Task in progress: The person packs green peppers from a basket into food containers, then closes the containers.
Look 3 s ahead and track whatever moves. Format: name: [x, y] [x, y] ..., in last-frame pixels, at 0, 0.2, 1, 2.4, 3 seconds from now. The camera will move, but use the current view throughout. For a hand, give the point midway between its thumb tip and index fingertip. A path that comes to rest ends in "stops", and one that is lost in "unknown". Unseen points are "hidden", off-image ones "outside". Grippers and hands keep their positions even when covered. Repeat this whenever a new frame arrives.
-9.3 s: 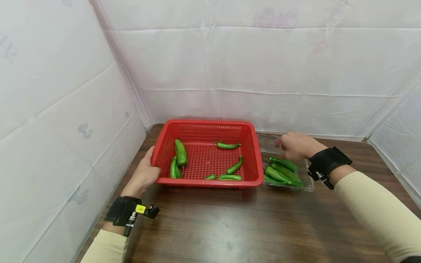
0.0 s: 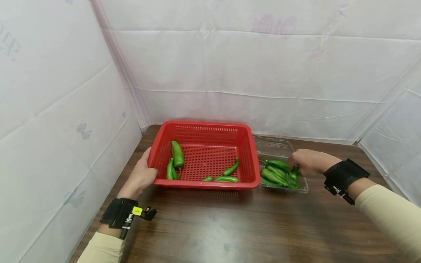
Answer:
right hand: [293, 172] [292, 171] [289, 180] [280, 166] unknown

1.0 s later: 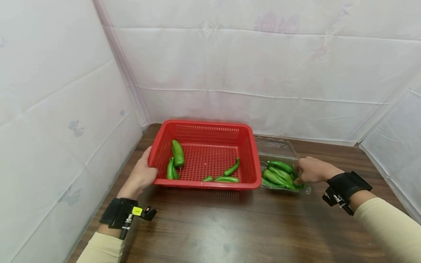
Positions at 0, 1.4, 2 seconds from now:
right hand: [290, 181] [281, 167] unknown

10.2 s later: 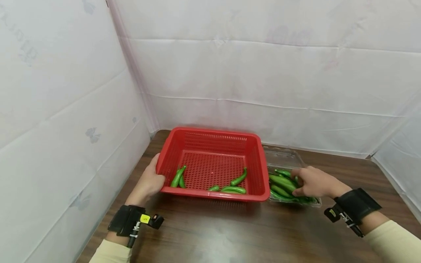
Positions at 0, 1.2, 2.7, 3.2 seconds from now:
right hand: [286, 189] [282, 185] [278, 173] unknown

